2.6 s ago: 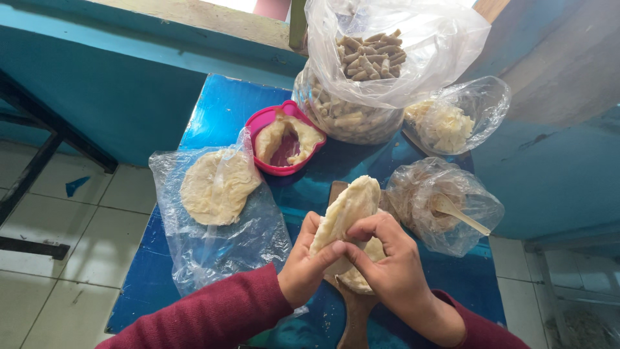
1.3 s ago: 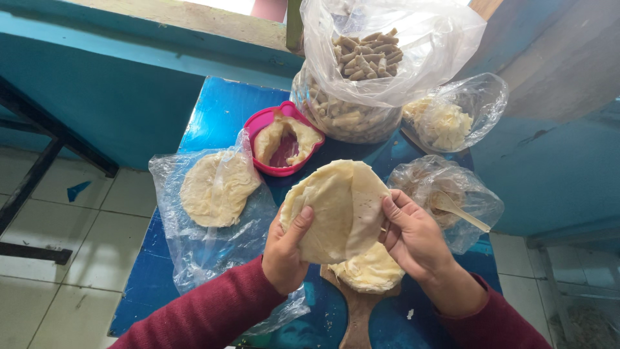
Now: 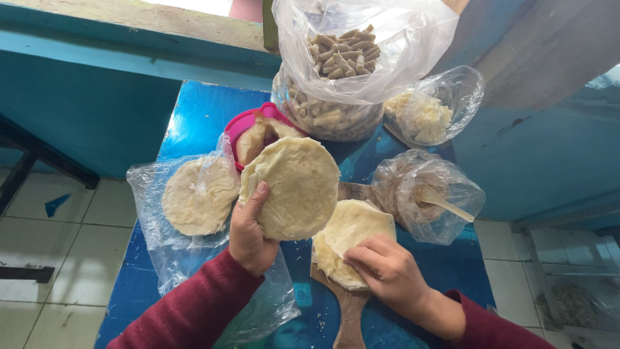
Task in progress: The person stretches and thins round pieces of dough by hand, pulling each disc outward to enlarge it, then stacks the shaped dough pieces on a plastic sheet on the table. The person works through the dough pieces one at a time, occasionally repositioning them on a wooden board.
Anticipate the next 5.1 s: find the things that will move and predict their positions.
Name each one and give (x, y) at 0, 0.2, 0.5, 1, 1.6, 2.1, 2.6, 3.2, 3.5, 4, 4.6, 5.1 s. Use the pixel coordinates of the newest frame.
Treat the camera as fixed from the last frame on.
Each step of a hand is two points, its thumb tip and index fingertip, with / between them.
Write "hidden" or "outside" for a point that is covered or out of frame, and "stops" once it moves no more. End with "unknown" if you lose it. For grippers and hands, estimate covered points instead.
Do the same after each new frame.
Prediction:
stack of round dough wrappers: (290, 188) (292, 190) (302, 195) (314, 202) (313, 200) (305, 201) (298, 197) (309, 206) (308, 209) (303, 203) (279, 181) (282, 185)
thin round dough wrapper: hidden hidden hidden hidden hidden hidden (331, 193) (338, 213) (350, 206) (374, 206) (388, 186) (353, 239)
left hand: (263, 186)/(275, 167) (265, 186)/(277, 167) (266, 185)/(293, 170) (296, 235)/(303, 186) (316, 233)/(303, 186) (304, 223)/(299, 189) (285, 213)/(286, 182) (300, 218)/(303, 190) (291, 215)/(301, 189) (271, 195)/(286, 173) (241, 179)/(261, 163) (247, 182)/(267, 167)
right hand: (347, 264)/(348, 256) (342, 275)/(342, 267) (332, 282)/(336, 263) (310, 229)/(323, 221) (323, 227)/(324, 224) (319, 220)/(318, 214) (349, 195)/(332, 182) (354, 205)/(332, 199) (365, 195)/(346, 186) (410, 194)/(386, 190) (389, 221)/(388, 211) (347, 275)/(337, 251)

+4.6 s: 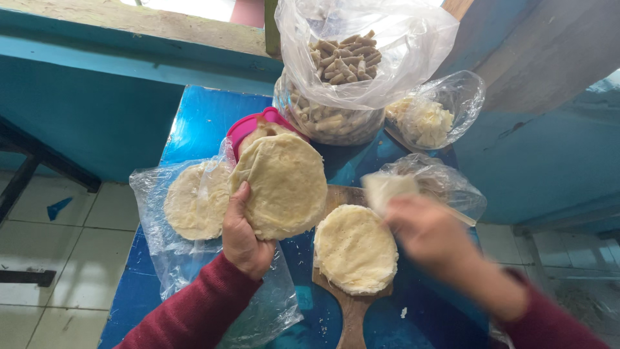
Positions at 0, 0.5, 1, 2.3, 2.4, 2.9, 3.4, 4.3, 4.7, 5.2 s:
stack of round dough wrappers: (280, 186) (284, 191) (309, 201) (311, 204) (310, 204) (312, 206) (309, 207) (312, 206) (315, 212) (318, 219)
thin round dough wrapper: (389, 192) (353, 244) (354, 262) stops
thin round dough wrapper: hidden hidden hidden hidden hidden hidden hidden (321, 226) (320, 235) (333, 231)
left hand: (242, 184)/(262, 168) (249, 187)/(268, 172) (272, 199)/(303, 187) (302, 235)/(307, 196) (312, 248)/(305, 197) (319, 248)/(302, 198) (308, 245)/(293, 198) (312, 251)/(297, 202) (307, 245)/(297, 204) (313, 261)/(310, 221)
right hand: (390, 226)/(389, 216) (348, 280)/(338, 256) (356, 225)/(372, 185) (321, 240)/(325, 229) (323, 239)/(325, 228) (320, 240)/(325, 230) (324, 238)/(325, 230) (330, 221)/(324, 215) (329, 233)/(325, 222) (318, 245)/(333, 218)

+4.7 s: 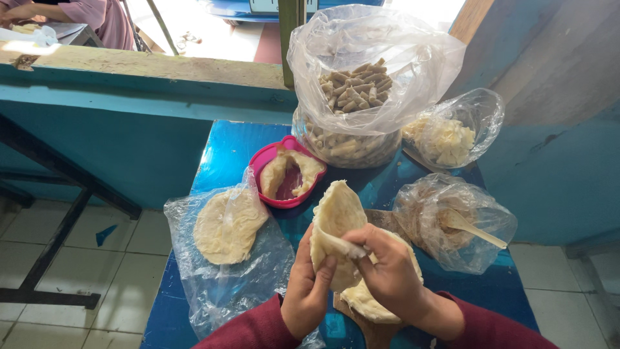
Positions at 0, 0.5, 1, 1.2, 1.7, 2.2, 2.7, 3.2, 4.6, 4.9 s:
stack of round dough wrappers: (338, 228) (341, 234) (313, 232) (314, 233) (311, 231) (294, 217) (300, 221) (333, 231) (328, 228) (329, 228)
thin round dough wrapper: (344, 250) (356, 245) (349, 233) (353, 231) (406, 233) (377, 269) (377, 274) (377, 287) stops
left hand: (332, 261)/(320, 220) (338, 276)/(333, 236) (309, 239)/(305, 217) (299, 233)/(295, 209) (285, 216)/(298, 198) (268, 210)/(271, 192) (274, 213)/(275, 194) (296, 227)/(323, 212) (313, 273)/(313, 220) (317, 271)/(316, 218)
right hand: (353, 248)/(349, 237) (342, 260)/(356, 232) (369, 219)/(361, 221) (376, 214)/(356, 214) (452, 204)/(426, 207) (398, 289)/(371, 269) (383, 311)/(367, 281) (386, 259)/(397, 207) (323, 274)/(329, 263) (327, 270)/(330, 262)

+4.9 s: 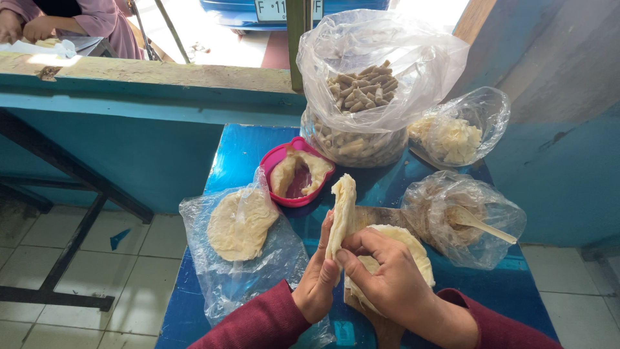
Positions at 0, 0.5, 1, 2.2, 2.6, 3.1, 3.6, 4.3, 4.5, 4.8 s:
stack of round dough wrappers: (341, 219) (345, 225) (332, 224) (333, 223) (326, 225) (327, 223) (320, 221) (325, 229) (320, 223) (320, 222)
thin round dough wrapper: hidden hidden hidden (347, 238) (341, 233) (340, 241) (338, 236) (354, 236) (354, 222) (361, 222)
left hand: (330, 260)/(328, 211) (326, 261)/(329, 215) (316, 248)/(331, 208) (324, 242)/(327, 211) (313, 236)/(326, 210) (326, 236)/(325, 207) (310, 236)/(314, 211) (315, 226)/(324, 210) (301, 223)/(313, 204) (296, 219)/(307, 200)
right hand: (340, 258)/(342, 252) (343, 257)/(341, 250) (341, 251)/(344, 245) (342, 235)/(340, 216) (351, 220)/(341, 217) (343, 230)/(343, 216) (351, 216)/(352, 218) (347, 218)/(354, 217) (352, 214)/(349, 211) (360, 213)/(352, 215)

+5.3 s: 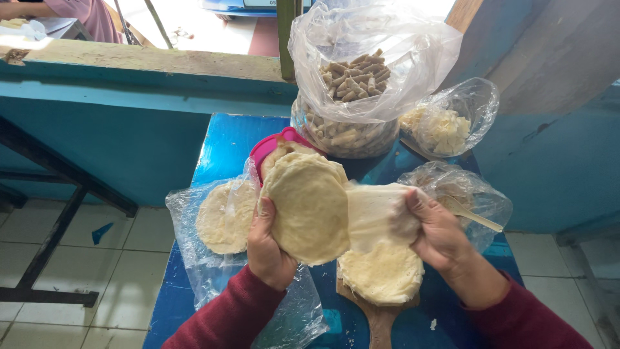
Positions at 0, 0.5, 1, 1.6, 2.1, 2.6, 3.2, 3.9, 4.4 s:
stack of round dough wrappers: (305, 207) (300, 203) (305, 208) (323, 213) (343, 218) (330, 210) (329, 214) stops
thin round dough wrapper: (386, 216) (388, 232) (380, 255) (379, 260) stops
left hand: (264, 197)/(288, 177) (259, 194)/(278, 179) (265, 196)/(285, 182) (282, 200)/(311, 188) (299, 214)/(347, 206) (311, 237)/(343, 218) (306, 236)/(336, 214) (302, 238)/(332, 212) (326, 245)/(334, 217)
right hand: (416, 189)/(399, 194) (406, 260)/(383, 233) (389, 295)/(370, 262) (373, 280)/(388, 222) (363, 201)/(364, 166) (336, 245)/(339, 235) (338, 254)/(341, 241) (343, 258)/(342, 247) (345, 253)/(342, 246)

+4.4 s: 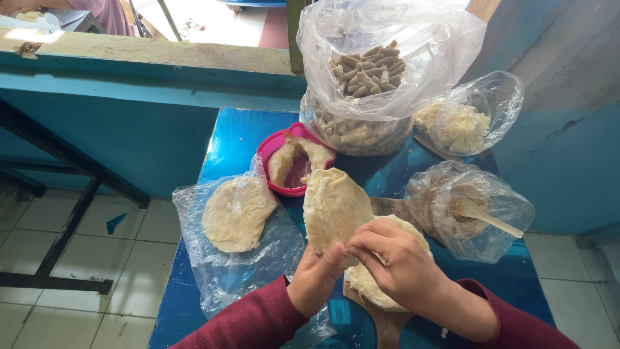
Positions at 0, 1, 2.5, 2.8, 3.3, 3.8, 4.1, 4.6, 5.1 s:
stack of round dough wrappers: (338, 215) (342, 220) (331, 218) (340, 225) (318, 207) (310, 205) (312, 206) (313, 207) (306, 204)
thin round dough wrapper: hidden (353, 237) (369, 212) (397, 219) (483, 186) (389, 252) (390, 258) (388, 262) (388, 264)
left hand: (335, 245)/(344, 215) (345, 257)/(344, 224) (328, 240)/(325, 215) (325, 241)/(333, 215) (297, 227)/(300, 201) (293, 220)/(294, 200) (296, 221)/(296, 199) (297, 221)/(296, 199) (291, 220)/(281, 196)
right hand: (354, 253)/(352, 246) (360, 240)/(366, 236) (388, 193)/(371, 192) (423, 190)/(402, 192) (517, 155)/(496, 160) (408, 284)/(386, 259) (393, 299)/(375, 275) (384, 251)/(377, 239) (367, 237)/(368, 233)

